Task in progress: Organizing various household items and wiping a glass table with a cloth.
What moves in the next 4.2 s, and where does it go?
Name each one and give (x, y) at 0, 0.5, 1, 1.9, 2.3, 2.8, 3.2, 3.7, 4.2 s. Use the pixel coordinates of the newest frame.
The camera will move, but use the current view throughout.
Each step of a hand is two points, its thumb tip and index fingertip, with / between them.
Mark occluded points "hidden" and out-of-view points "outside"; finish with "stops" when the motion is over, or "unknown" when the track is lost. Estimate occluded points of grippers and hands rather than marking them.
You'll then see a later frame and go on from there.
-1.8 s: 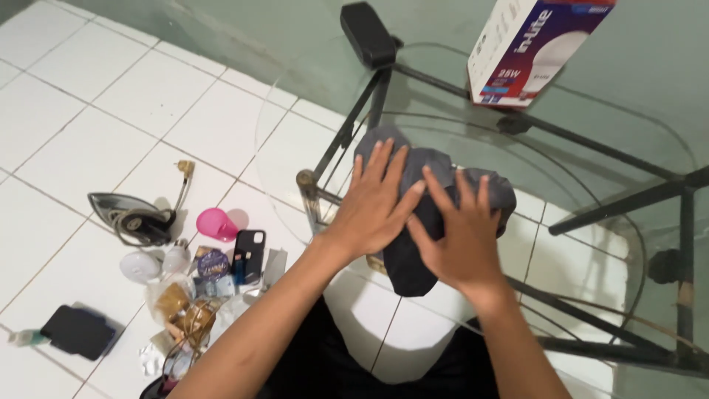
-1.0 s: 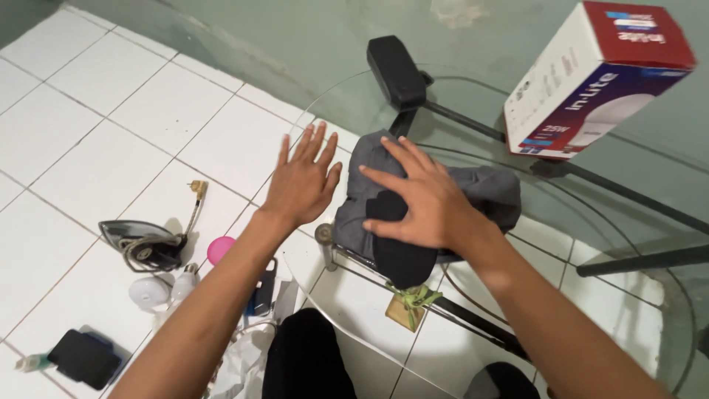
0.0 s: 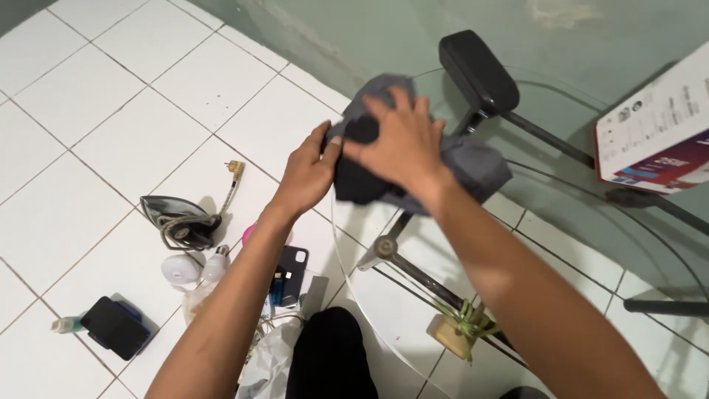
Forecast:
gray and black cloth: (408, 153) (417, 172) (425, 170) (472, 116) (369, 181) (469, 100) (375, 201) (484, 103) (410, 261)
black oblong case: (479, 73) (479, 73) (503, 108) (595, 192) stops
left hand: (334, 140)/(326, 124) (417, 76)/(415, 46) (520, 129)/(520, 99) (341, 84)/(349, 59) (309, 92)/(322, 76) (332, 113)/(337, 86) (324, 107)/(331, 94) (343, 119)/(343, 106) (345, 130)/(341, 121)
right hand: (346, 153)/(365, 102) (351, 158)/(378, 115) (372, 163)/(401, 114) (422, 91)/(463, 62) (321, 202)/(321, 147) (427, 84)/(455, 54) (330, 222)/(330, 178) (443, 86)/(468, 63) (365, 287)/(360, 234)

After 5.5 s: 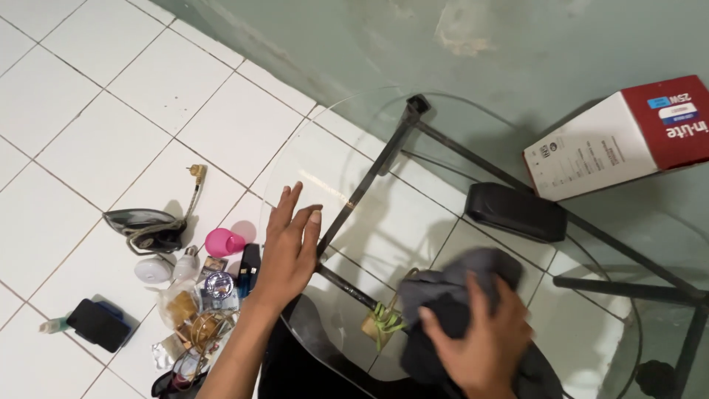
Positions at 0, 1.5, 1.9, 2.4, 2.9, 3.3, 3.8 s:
gray and black cloth: (465, 324) (426, 317) (609, 359) (606, 282) (536, 282) (605, 298) (558, 189)
black oblong case: (516, 213) (516, 213) (516, 213) (532, 204) (459, 128) (515, 116) (515, 116)
in-Lite light bulb box: (618, 142) (618, 142) (618, 142) (618, 142) (618, 142) (605, 138) (512, 83)
left hand: (318, 218)/(321, 210) (419, 319)/(418, 273) (606, 357)/(614, 311) (511, 233)/(542, 189) (430, 153)/(434, 108) (595, 208)/(562, 107) (529, 144)/(490, 76)
right hand: (432, 310)/(475, 274) (395, 317)/(422, 266) (579, 350)/(613, 314) (562, 271)/(627, 247) (496, 275)/(543, 245) (571, 280)/(641, 265) (525, 171)/(572, 147)

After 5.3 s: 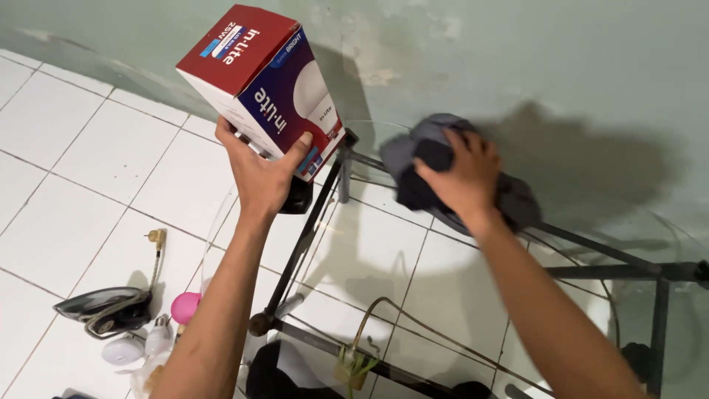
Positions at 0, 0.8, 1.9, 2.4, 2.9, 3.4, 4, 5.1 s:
gray and black cloth: (454, 175) (512, 217) (445, 277) (320, 364) (292, 342) (352, 344) (432, 371) outside
in-Lite light bulb box: (268, 94) (406, 126) (412, 142) stops
left hand: (307, 139)/(230, 108) (416, 187)/(352, 127) (314, 219)/(304, 196) (215, 269)/(217, 255) (216, 273)/(222, 258) (304, 270)/(313, 262) (435, 277)/(444, 271) (575, 227)/(575, 227)
right hand: (417, 166)/(443, 131) (478, 201)/(520, 175) (405, 261)/(451, 226) (284, 387)/(289, 318) (253, 345)/(264, 286) (310, 345)/(329, 290) (394, 381)/(405, 325) (698, 285)/outside

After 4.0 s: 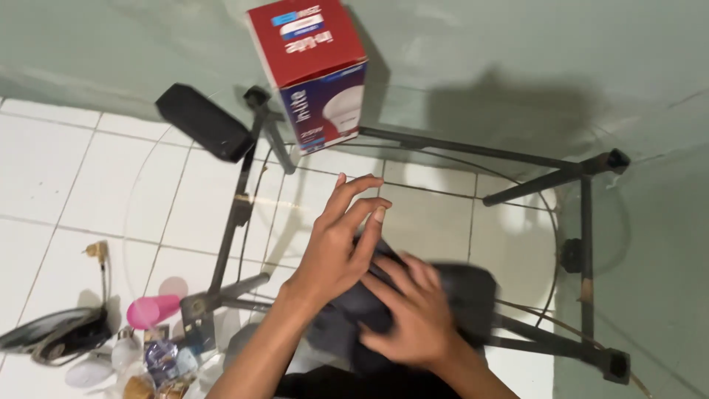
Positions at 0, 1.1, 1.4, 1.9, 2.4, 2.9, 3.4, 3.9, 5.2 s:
gray and black cloth: (399, 310) (645, 193) (564, 216) (487, 258) (580, 284) (492, 348) (342, 364) outside outside
left hand: (375, 216)/(384, 209) (505, 139)/(506, 139) (513, 163)/(517, 154) (478, 179)/(476, 169) (458, 296)/(462, 257) (384, 360)/(378, 306) outside/(232, 344) outside outside
right hand: (366, 330)/(364, 274) (627, 172)/(678, 145) (542, 201)/(597, 171) (448, 254)/(481, 216) (555, 276)/(604, 255) (459, 358)/(505, 329) (315, 378)/(330, 331) outside outside

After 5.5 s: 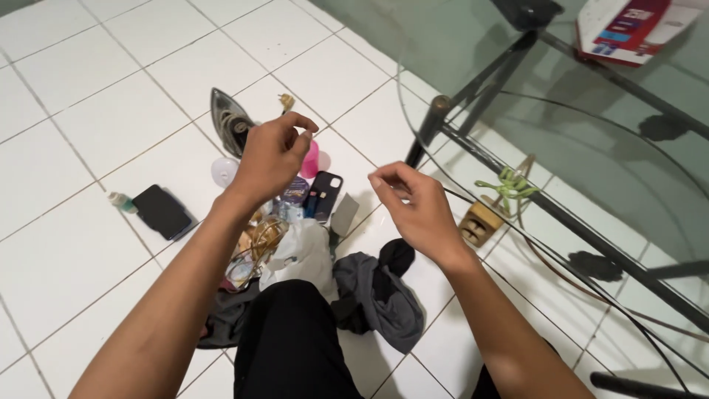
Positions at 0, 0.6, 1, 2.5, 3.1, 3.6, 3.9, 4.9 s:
black oblong case: (526, 11) (526, 11) (526, 11) (526, 11) (526, 11) (526, 11) (503, 8) outside
in-Lite light bulb box: (631, 29) (631, 29) (631, 29) outside outside outside stops
left hand: (307, 136)/(314, 132) (182, 237)/(188, 232) (262, 198)/(266, 192) outside outside outside outside outside/(682, 48)
right hand: (374, 184)/(370, 176) (285, 234)/(282, 235) (336, 204)/(331, 203) outside outside outside (675, 71)/(689, 51) outside

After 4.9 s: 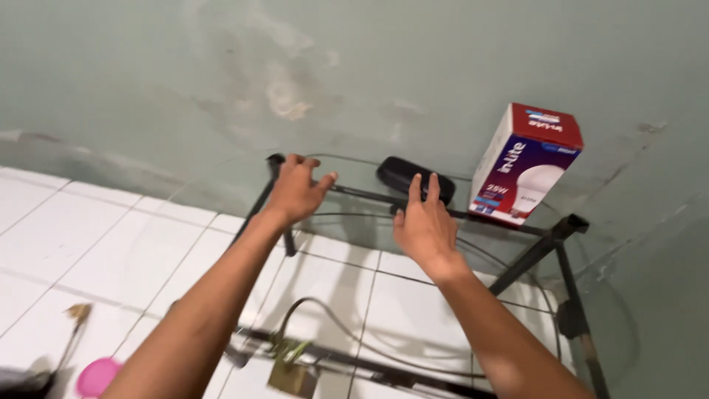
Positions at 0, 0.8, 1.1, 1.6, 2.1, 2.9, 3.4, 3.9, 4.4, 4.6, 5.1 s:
black oblong case: (415, 182) hidden hidden hidden hidden hidden hidden hidden hidden hidden (161, 341)
left hand: (334, 175)/(319, 166) outside outside outside outside outside outside outside outside outside outside
right hand: (402, 217)/(421, 178) outside outside outside outside outside outside outside outside outside outside

